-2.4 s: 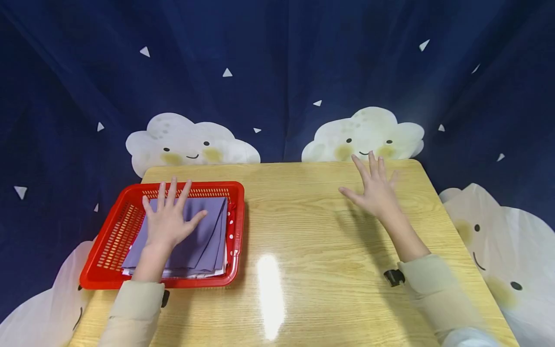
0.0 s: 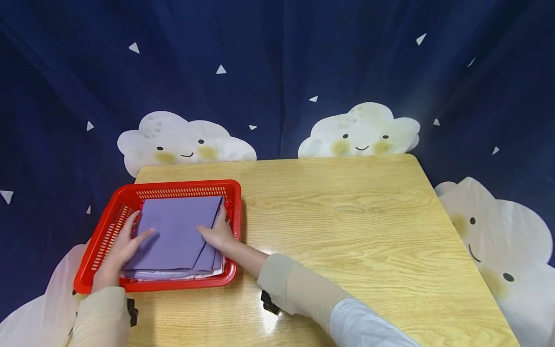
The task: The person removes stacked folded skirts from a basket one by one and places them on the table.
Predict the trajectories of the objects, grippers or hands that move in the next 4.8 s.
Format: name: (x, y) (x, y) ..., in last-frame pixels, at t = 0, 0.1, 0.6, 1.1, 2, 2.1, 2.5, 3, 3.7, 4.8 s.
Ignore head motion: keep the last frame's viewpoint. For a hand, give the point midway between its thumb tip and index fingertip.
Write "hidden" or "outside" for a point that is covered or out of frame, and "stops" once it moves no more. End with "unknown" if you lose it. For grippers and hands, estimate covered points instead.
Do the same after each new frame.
folded purple skirt: (175, 234) (175, 234) (174, 235) (174, 235) (176, 226) (179, 222) (195, 205) (230, 184) (265, 174) (288, 173)
left hand: (148, 219) (149, 219) (151, 220) (148, 221) (151, 218) (153, 216) (167, 200) (200, 180) (237, 171) (265, 164)
right hand: (214, 215) (213, 216) (205, 220) (198, 228) (206, 216) (209, 212) (227, 194) (259, 175) (292, 166) (314, 168)

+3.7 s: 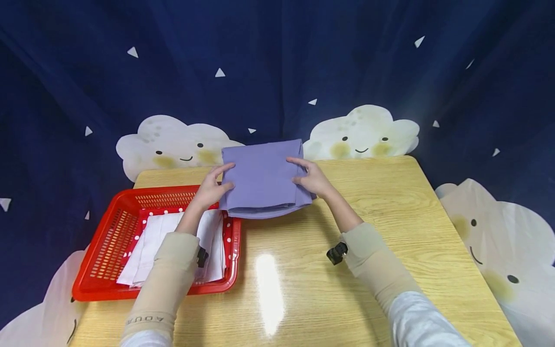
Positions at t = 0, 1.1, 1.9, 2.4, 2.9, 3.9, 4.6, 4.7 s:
folded purple skirt: (265, 177) (288, 176) (287, 187) stops
left hand: (236, 174) (264, 167) (262, 183) (262, 188) (266, 188) unknown
right hand: (292, 169) (314, 170) (312, 182) (312, 188) (314, 188) (314, 179) (279, 184) (266, 188)

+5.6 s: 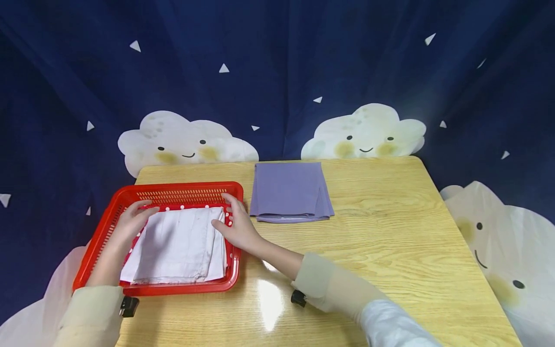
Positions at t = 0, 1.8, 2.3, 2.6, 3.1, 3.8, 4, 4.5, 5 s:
folded white skirt: (177, 246) (176, 247) (176, 248) (176, 247) (176, 246) (175, 246) (175, 245) (176, 235) (191, 216)
left hand: (158, 203) (153, 230) (159, 232) (160, 233) (160, 234) (159, 237) (160, 237) (156, 224) (167, 205)
right hand: (220, 207) (213, 226) (206, 230) (205, 234) (207, 234) (208, 233) (209, 231) (213, 219) (228, 200)

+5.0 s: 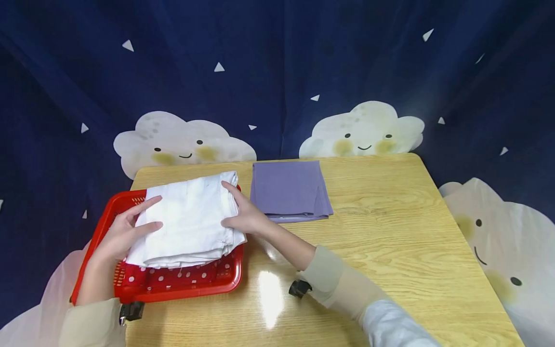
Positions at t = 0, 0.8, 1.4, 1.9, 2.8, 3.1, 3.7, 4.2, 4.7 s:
folded white skirt: (188, 219) (242, 190) (285, 178) (320, 174) (359, 180) (364, 186) (371, 191) (374, 193) (376, 190)
left hand: (164, 208) (215, 178) (260, 164) (295, 160) (338, 170) (345, 177) (350, 186) (352, 190) (350, 194)
right hand: (225, 202) (276, 177) (319, 166) (351, 163) (387, 173) (393, 180) (400, 186) (405, 188) (410, 186)

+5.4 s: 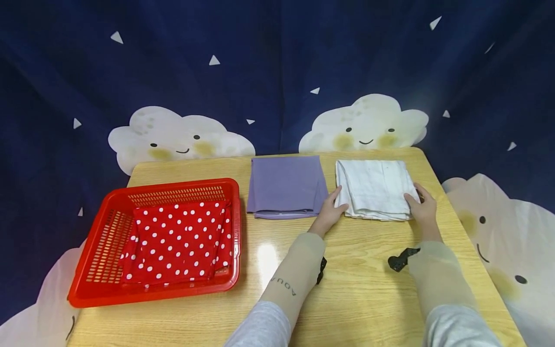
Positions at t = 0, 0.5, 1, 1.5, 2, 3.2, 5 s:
left hand: (347, 194) (344, 194) (329, 190) (314, 191) (288, 190) (149, 195) (144, 233)
right hand: (414, 188) (418, 188) (405, 180) (370, 175) (326, 178) (245, 193) (212, 218)

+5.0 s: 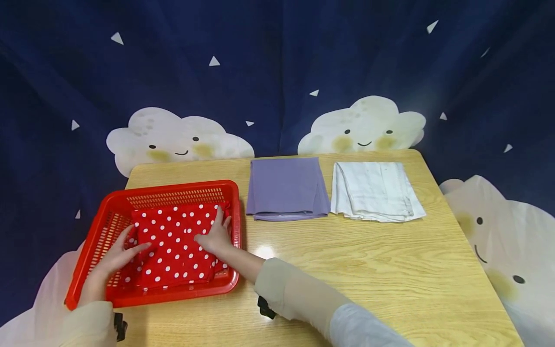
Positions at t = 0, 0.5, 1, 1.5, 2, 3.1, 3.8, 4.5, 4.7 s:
folded red polka-dot skirt: (175, 246) (173, 247) (172, 246) (172, 245) (171, 245) (179, 223) (220, 210) (260, 213) (270, 217)
right hand: (211, 220) (212, 224) (206, 227) (201, 235) (202, 234) (211, 209) (253, 198) (293, 203) (304, 208)

